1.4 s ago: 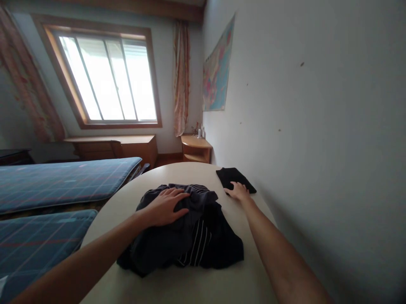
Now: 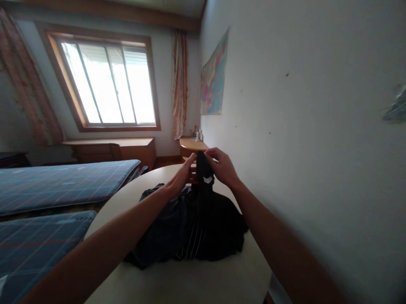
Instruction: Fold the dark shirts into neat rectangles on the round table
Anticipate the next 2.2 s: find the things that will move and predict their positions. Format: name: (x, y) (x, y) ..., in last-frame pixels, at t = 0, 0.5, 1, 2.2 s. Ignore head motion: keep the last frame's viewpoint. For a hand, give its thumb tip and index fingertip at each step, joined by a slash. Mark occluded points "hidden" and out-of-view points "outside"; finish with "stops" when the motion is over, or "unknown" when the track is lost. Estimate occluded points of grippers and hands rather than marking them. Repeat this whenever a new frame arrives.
black collared shirt: (216, 211) (186, 197) (193, 178) (199, 198)
left hand: (200, 158)/(205, 160) (167, 164)/(172, 156) (157, 153)/(161, 148) (179, 169)/(184, 166)
right hand: (203, 154)/(204, 156) (204, 206)/(202, 195) (233, 157)/(232, 160) (214, 181)/(211, 175)

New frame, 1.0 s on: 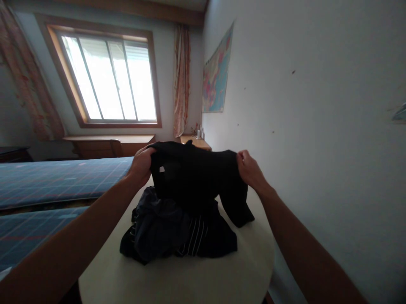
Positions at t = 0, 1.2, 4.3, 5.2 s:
dark gray shirt: (162, 226) (162, 226) (166, 226) (138, 184)
black collared shirt: (198, 176) (204, 196) (188, 198) (157, 172)
navy white-striped shirt: (199, 236) (199, 236) (199, 235) (175, 186)
left hand: (160, 149)/(164, 145) (182, 167)/(187, 164) (178, 209)/(184, 187) (164, 198)/(167, 177)
right hand: (236, 156)/(235, 159) (217, 180)/(213, 173) (209, 258)/(197, 255) (188, 204)/(187, 192)

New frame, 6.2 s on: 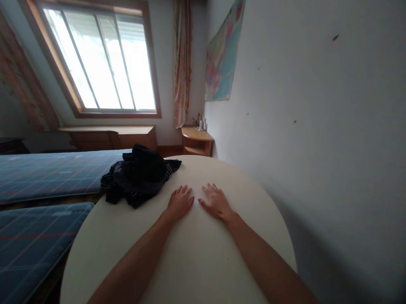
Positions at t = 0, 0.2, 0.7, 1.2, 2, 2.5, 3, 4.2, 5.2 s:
black collared shirt: (147, 162) (147, 162) (147, 162) (147, 162) (149, 162) (156, 161) (176, 175) (189, 189) (200, 209)
left hand: (193, 198)/(192, 189) (193, 201)/(192, 191) (193, 201)/(192, 191) (193, 201)/(192, 191) (159, 180)/(153, 172) (171, 184)/(171, 170) (190, 204)/(205, 191) (182, 192)/(180, 188) (187, 213)/(192, 190)

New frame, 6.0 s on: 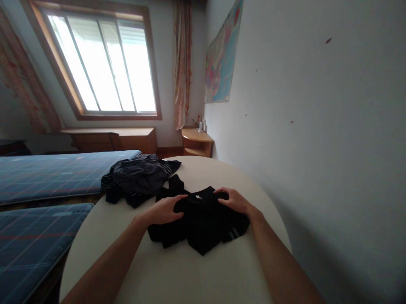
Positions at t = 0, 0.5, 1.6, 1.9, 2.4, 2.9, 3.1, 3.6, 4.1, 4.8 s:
black collared shirt: (202, 216) (200, 208) (195, 207) (194, 202) (196, 206) (196, 206) (197, 207) (198, 198) (198, 196) (198, 193)
left hand: (182, 215)/(189, 195) (180, 193)/(178, 179) (173, 197)/(172, 187) (170, 187)/(172, 181) (183, 195)/(176, 204) (180, 198)/(177, 185) (180, 195)/(177, 193) (184, 184)/(179, 170) (182, 204)/(185, 196) (178, 196)/(173, 177)
right hand: (220, 200)/(214, 193) (225, 185)/(223, 175) (221, 200)/(223, 195) (225, 188)/(227, 188) (220, 185)/(223, 179) (210, 197)/(211, 193) (216, 202)/(222, 198) (224, 188)/(222, 187) (227, 201)/(227, 199) (226, 196)/(231, 188)

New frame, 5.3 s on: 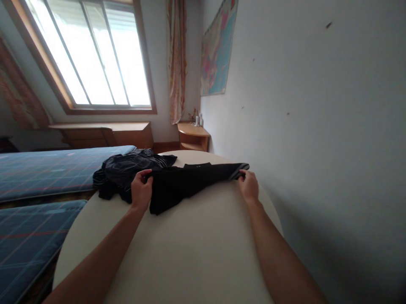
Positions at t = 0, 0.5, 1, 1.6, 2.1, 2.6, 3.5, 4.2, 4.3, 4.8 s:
black collared shirt: (189, 182) (189, 183) (189, 182) (191, 185) (195, 186) (198, 188) (197, 184) (198, 188) (198, 186) (195, 185)
left hand: (152, 176)/(150, 170) (162, 186)/(161, 171) (162, 179)/(156, 168) (160, 180)/(157, 174) (160, 178)/(155, 171) (167, 184)/(161, 174) (158, 173)/(156, 168) (167, 186)/(163, 178) (163, 178)/(158, 172) (163, 187)/(157, 169)
right hand: (241, 177)/(240, 170) (215, 188)/(217, 183) (232, 173)/(232, 171) (222, 174)/(229, 173) (241, 168)/(243, 167) (229, 176)/(231, 163) (239, 167)/(247, 162) (235, 177)/(238, 170) (238, 173)/(240, 168) (226, 181)/(235, 168)

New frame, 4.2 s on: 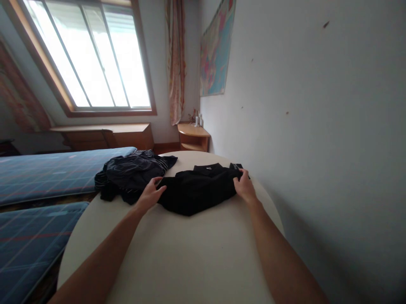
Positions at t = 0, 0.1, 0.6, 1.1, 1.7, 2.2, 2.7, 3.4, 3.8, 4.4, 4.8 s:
left hand: (168, 187)/(163, 179) (164, 179)/(158, 173) (164, 188)/(157, 170) (161, 184)/(159, 173) (158, 189)/(154, 172) (154, 181)/(154, 171) (153, 181)/(153, 174) (176, 197)/(178, 186) (190, 211)/(193, 211) (187, 202)/(189, 204) (191, 213)/(193, 208)
right hand: (235, 177)/(238, 170) (238, 173)/(240, 168) (226, 181)/(235, 168) (235, 172)/(236, 169) (221, 187)/(222, 168) (233, 172)/(233, 171) (250, 170)/(252, 166) (242, 183)/(238, 178) (212, 186)/(212, 187) (205, 205)/(201, 205) (201, 212)/(200, 207)

